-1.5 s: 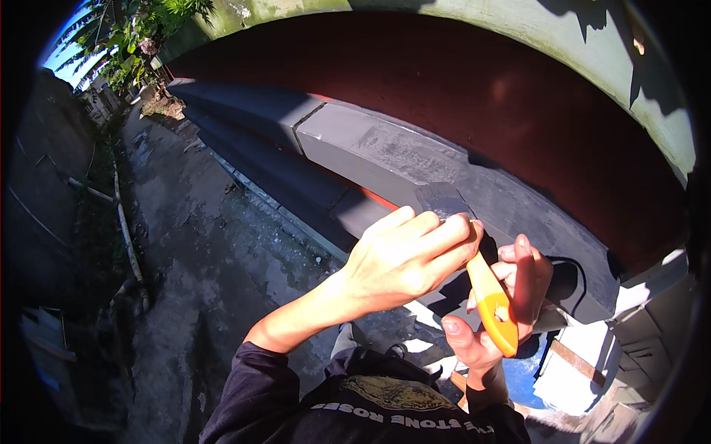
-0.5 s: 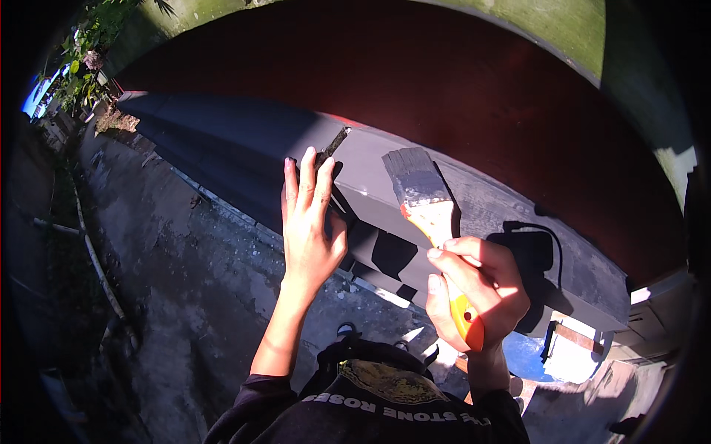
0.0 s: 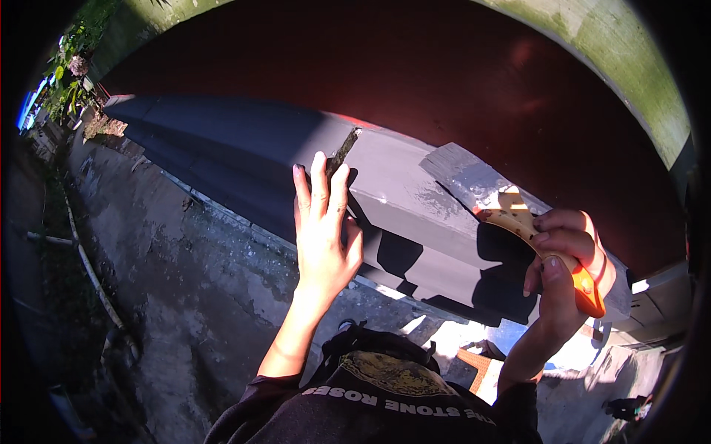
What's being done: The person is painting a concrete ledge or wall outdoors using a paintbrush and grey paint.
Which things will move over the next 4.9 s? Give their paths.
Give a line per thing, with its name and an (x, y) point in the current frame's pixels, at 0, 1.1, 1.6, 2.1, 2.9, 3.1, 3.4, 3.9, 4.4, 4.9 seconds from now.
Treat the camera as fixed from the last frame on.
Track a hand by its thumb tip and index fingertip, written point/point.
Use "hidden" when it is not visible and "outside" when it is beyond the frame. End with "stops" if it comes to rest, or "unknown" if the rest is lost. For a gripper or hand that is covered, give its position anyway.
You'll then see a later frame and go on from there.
paintbrush with orange-tipped wooden handle: (513, 219) (556, 221) (545, 212) (523, 215) (515, 198) (563, 233) (530, 228) (613, 275) (564, 214) (600, 261)
left hand: (343, 224)/(345, 166) (331, 234)/(338, 169) (338, 235)/(332, 170) (336, 234)/(323, 167) (335, 231)/(328, 164) (338, 233)/(325, 167) (334, 231)/(329, 169) (335, 234)/(330, 173) (339, 238)/(338, 173) (341, 238)/(336, 173)
right hand: (541, 263)/(534, 244) (579, 207)/(574, 207) (576, 206)/(564, 204) (547, 231)/(541, 214) (550, 218)/(537, 196) (584, 226)/(579, 220) (558, 230)/(551, 226) (623, 283)/(625, 273) (530, 226)/(535, 226) (626, 246)/(617, 244)

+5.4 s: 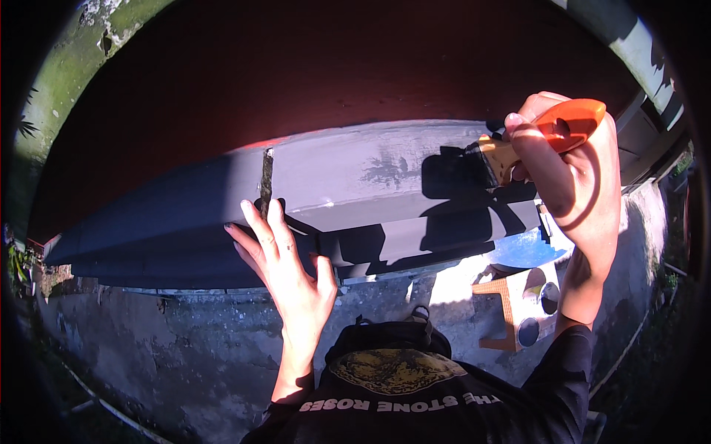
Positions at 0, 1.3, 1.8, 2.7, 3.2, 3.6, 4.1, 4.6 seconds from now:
paintbrush with orange-tipped wooden handle: (508, 153) (482, 152) (489, 137) (455, 168) (495, 160) (471, 176) (487, 149) (464, 145)
right hand: (518, 129)/(520, 136) (507, 122)/(488, 117) (509, 115)/(485, 110) (454, 198)/(443, 161) (507, 192)/(489, 148) (479, 196)/(466, 173) (501, 135)/(487, 137) (480, 125)/(472, 127)

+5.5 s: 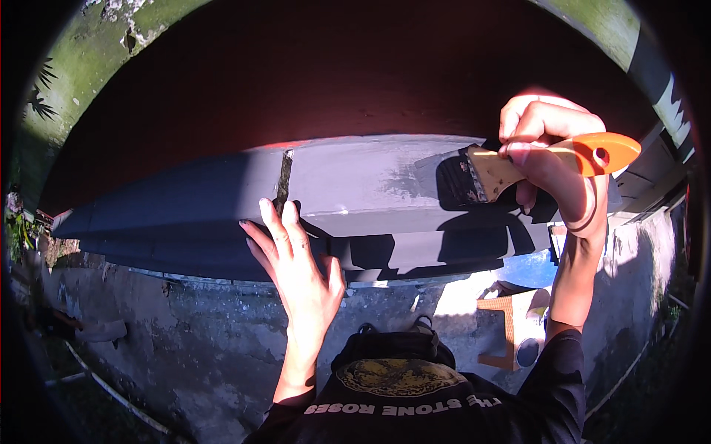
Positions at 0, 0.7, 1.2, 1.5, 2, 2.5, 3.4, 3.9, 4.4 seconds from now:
paintbrush with orange-tipped wooden handle: (505, 170) (472, 175) (510, 174) (458, 169) (480, 164) (558, 188) (512, 198) (530, 197) (525, 188)
right hand: (520, 156)/(519, 163) (475, 172)/(471, 168) (526, 184)/(519, 168) (482, 189)/(470, 172) (506, 188)/(494, 169) (558, 209)/(555, 193) (529, 226)/(516, 205) (544, 225)/(530, 196) (547, 207)/(532, 187)

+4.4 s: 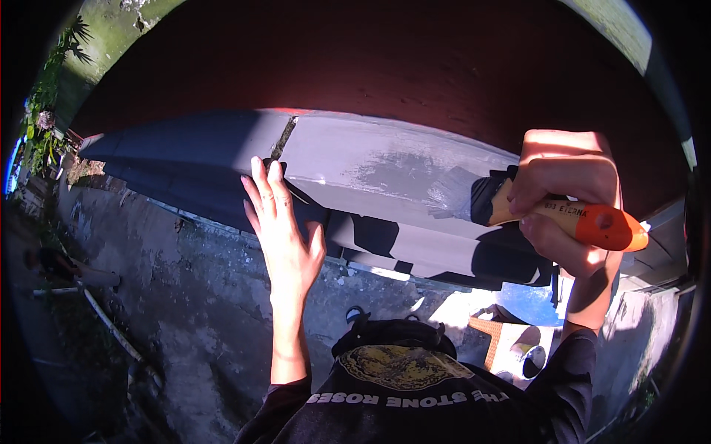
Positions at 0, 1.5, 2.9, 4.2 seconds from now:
paintbrush with orange-tipped wooden handle: (513, 205) (573, 219) (482, 224) (559, 254)
right hand: (533, 234)/(522, 207) (587, 252)/(587, 224) (509, 252)/(511, 229) (553, 276)/(559, 264)

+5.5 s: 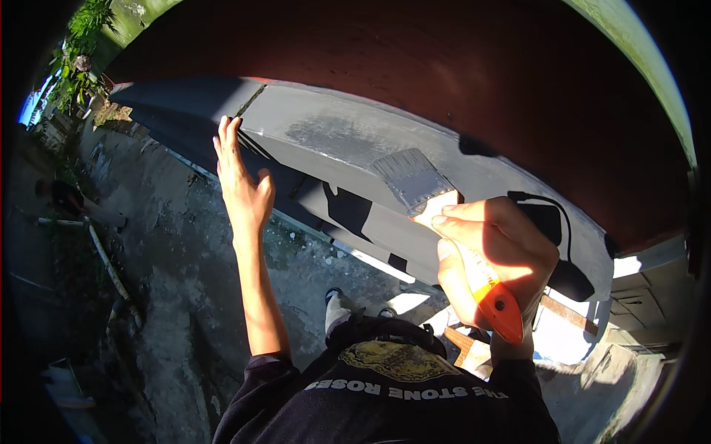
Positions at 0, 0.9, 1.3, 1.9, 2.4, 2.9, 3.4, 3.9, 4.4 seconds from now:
paintbrush with orange-tipped wooden handle: (447, 220) (416, 218) (416, 210) (450, 238) (447, 214) (452, 208) (405, 211) (394, 213) (368, 186)
left hand: (255, 177)/(234, 120) (252, 177)/(244, 121) (256, 176)/(244, 119) (255, 179)/(238, 124) (253, 176)/(236, 120) (255, 177)/(238, 119) (354, 243)/(339, 215) (395, 216)/(386, 181) (376, 190)/(374, 157)
right hand: (443, 249)/(445, 232) (422, 257)/(420, 239) (427, 257)/(424, 231) (446, 268)/(446, 253) (457, 243)/(459, 222) (456, 249)/(469, 214) (398, 245)/(415, 225) (371, 249)/(400, 214) (404, 283)/(402, 268)

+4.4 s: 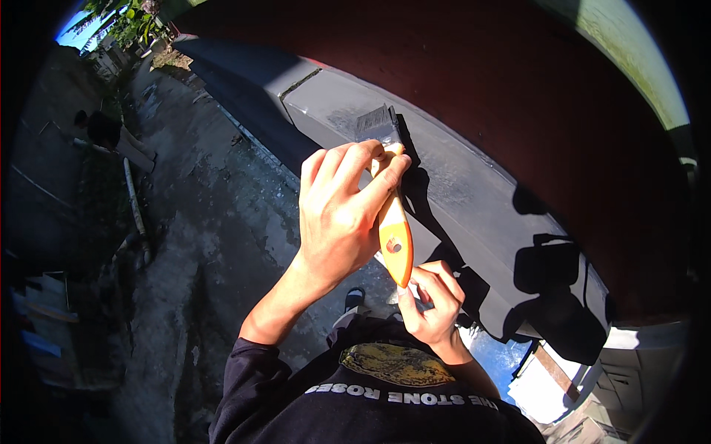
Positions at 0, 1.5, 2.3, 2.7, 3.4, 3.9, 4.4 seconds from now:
paintbrush with orange-tipped wooden handle: (389, 183) (366, 179) (406, 122) (400, 116) (386, 102) (310, 104) (275, 81)
left hand: (396, 189)/(400, 157) (439, 158)/(376, 143) (426, 97)/(403, 104) (411, 90)/(391, 103) (407, 108)/(365, 102) (328, 73)/(309, 97) (295, 53)/(280, 71)
right hand: (402, 286)/(404, 271) (398, 298)/(396, 289) (388, 306)/(385, 303) (389, 299)/(386, 293) (396, 293)/(394, 286) (394, 286)/(390, 280) (392, 292)/(390, 284)

